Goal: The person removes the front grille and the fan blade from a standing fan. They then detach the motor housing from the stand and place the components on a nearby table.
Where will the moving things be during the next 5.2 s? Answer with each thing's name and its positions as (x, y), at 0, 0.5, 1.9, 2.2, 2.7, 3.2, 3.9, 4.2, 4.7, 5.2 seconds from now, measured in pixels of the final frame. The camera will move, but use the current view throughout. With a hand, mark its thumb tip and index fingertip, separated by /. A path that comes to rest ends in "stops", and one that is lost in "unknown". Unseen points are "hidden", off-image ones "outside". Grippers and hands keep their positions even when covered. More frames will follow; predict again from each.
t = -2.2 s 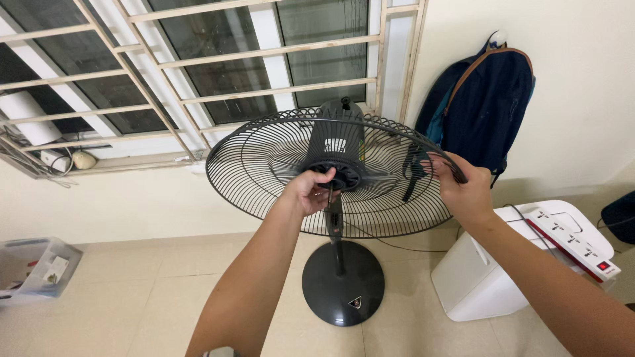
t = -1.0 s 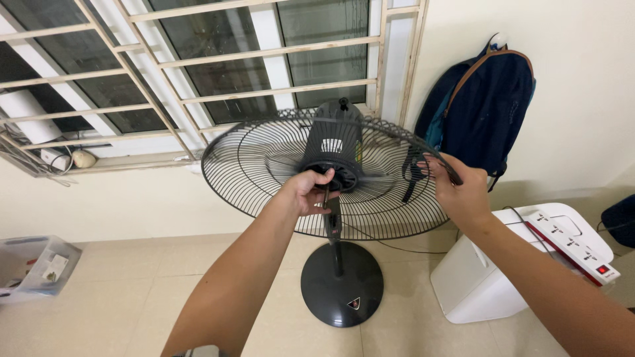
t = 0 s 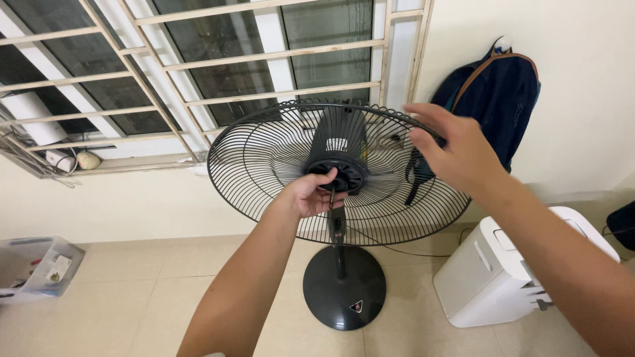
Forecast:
left hand: (335, 171)/(338, 178) (337, 171)/(337, 180) (338, 175)/(339, 180) (342, 174)/(337, 176) (344, 171)/(334, 172) (345, 173)/(313, 171) (346, 173)/(329, 172) (341, 171)/(342, 184) (349, 178)/(350, 189) (351, 181)/(348, 193)
right hand: (414, 132)/(411, 107) (395, 124)/(394, 110) (456, 147)/(415, 137) (447, 138)/(415, 134) (443, 135)/(413, 133) (441, 138)/(413, 134) stops

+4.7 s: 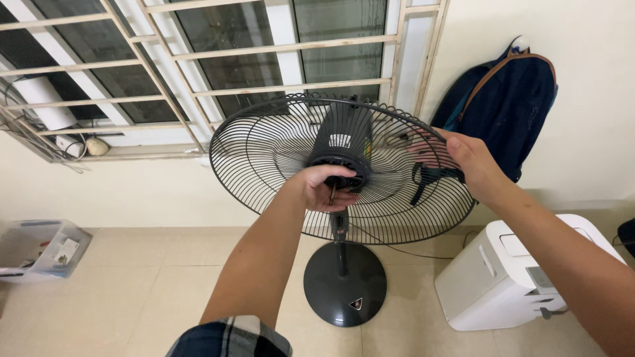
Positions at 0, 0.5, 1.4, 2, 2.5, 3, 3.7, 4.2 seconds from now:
left hand: (353, 175)/(354, 187) (356, 179)/(352, 191) (356, 177)/(343, 191) (321, 161)/(357, 187) (325, 166)/(354, 180) (330, 162)/(358, 185) (331, 169)/(334, 203) (335, 168)/(328, 191)
right hand: (452, 137)/(421, 131) (449, 139)/(424, 132) (449, 139)/(423, 131) (454, 138)/(425, 131) (464, 132)/(427, 130) stops

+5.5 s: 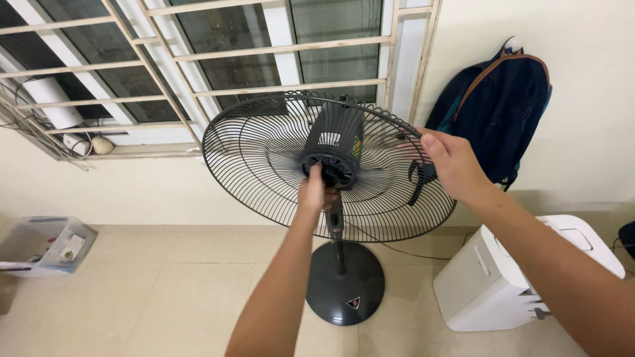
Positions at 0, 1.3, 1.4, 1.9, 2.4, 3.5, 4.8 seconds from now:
left hand: (317, 165)/(327, 182) (311, 165)/(317, 188) (313, 168)/(320, 191) (321, 161)/(338, 187) (322, 162)/(348, 182) (341, 166)/(347, 190) (305, 171)/(346, 181)
right hand: (423, 135)/(408, 129) (332, 168)/(317, 185) (340, 173)/(321, 189) (350, 171)/(328, 189) (352, 174)/(329, 186) (348, 181)/(320, 185) (338, 166)/(322, 181)

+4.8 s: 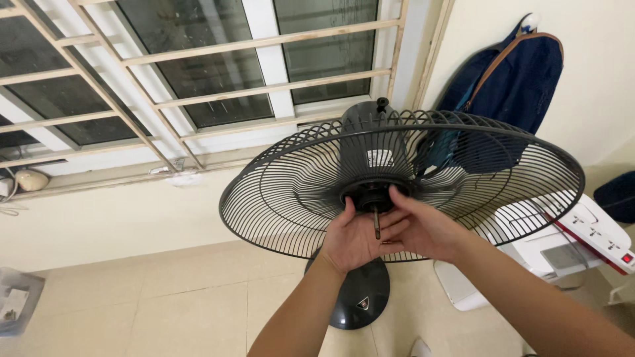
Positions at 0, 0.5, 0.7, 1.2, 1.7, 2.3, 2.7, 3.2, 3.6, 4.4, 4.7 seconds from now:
black standing fan head with wire grille: (384, 183) (384, 182) (385, 181) (385, 182) (386, 181) (384, 183) (382, 180) (378, 165) (379, 163) (376, 162) (374, 162)
black plastic grille lock nut: (375, 197) (375, 197) (376, 195) (377, 195) (378, 196) (376, 197) (373, 195) (374, 185) (373, 184) stops
left hand: (347, 194)/(399, 200) (348, 195)/(396, 200) (350, 195)/(395, 203) (351, 196)/(396, 197) (353, 196)/(400, 200) (350, 197)/(381, 217) (352, 192)/(379, 216) (350, 188)/(369, 208) (350, 188)/(373, 200) (349, 184)/(381, 199) (346, 183)/(394, 187)
right hand: (397, 188)/(375, 206) (384, 190)/(381, 213) (384, 190)/(377, 208) (383, 188)/(382, 207) (384, 190)/(373, 213) (393, 188)/(372, 209) (387, 187)/(372, 204) (385, 175)/(382, 196) (382, 172)/(381, 192) (378, 170)/(378, 200) (382, 169)/(380, 203)

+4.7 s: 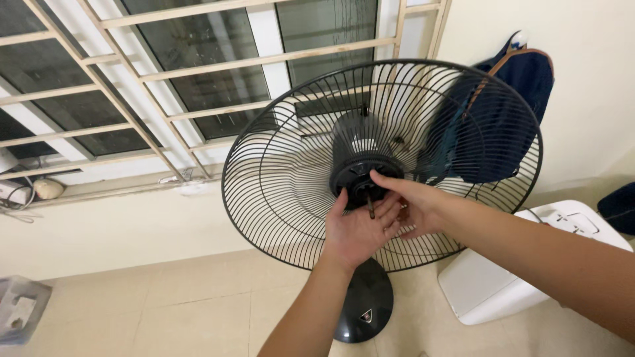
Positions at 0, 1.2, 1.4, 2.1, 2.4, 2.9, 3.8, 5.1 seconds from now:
black standing fan head with wire grille: (370, 168) (374, 172) (372, 172) (376, 173) (380, 173) (381, 176) (374, 177) (373, 179)
right hand: (377, 174)/(377, 209) (397, 206)/(365, 184) (395, 209)/(364, 184) (370, 207)/(364, 186) (369, 209)/(367, 186) (359, 207)/(370, 187) (406, 189)/(407, 220) (379, 185)/(382, 216)

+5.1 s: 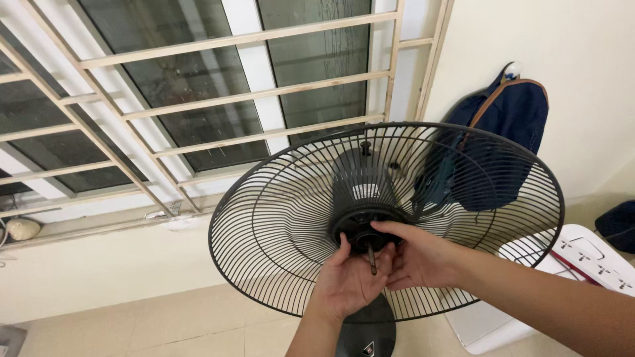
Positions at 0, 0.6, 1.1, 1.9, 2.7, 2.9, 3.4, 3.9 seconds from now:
left hand: (341, 232)/(383, 238) (338, 233)/(385, 241) (341, 228)/(382, 248) (340, 234)/(390, 255) (337, 231)/(395, 233) (337, 230)/(392, 234) (340, 230)/(377, 235) (342, 228)/(384, 240)
right hand: (378, 224)/(384, 257) (378, 226)/(376, 252) (379, 225)/(370, 256) (374, 229)/(372, 257) (372, 226)/(370, 252) (373, 222)/(376, 248) stops

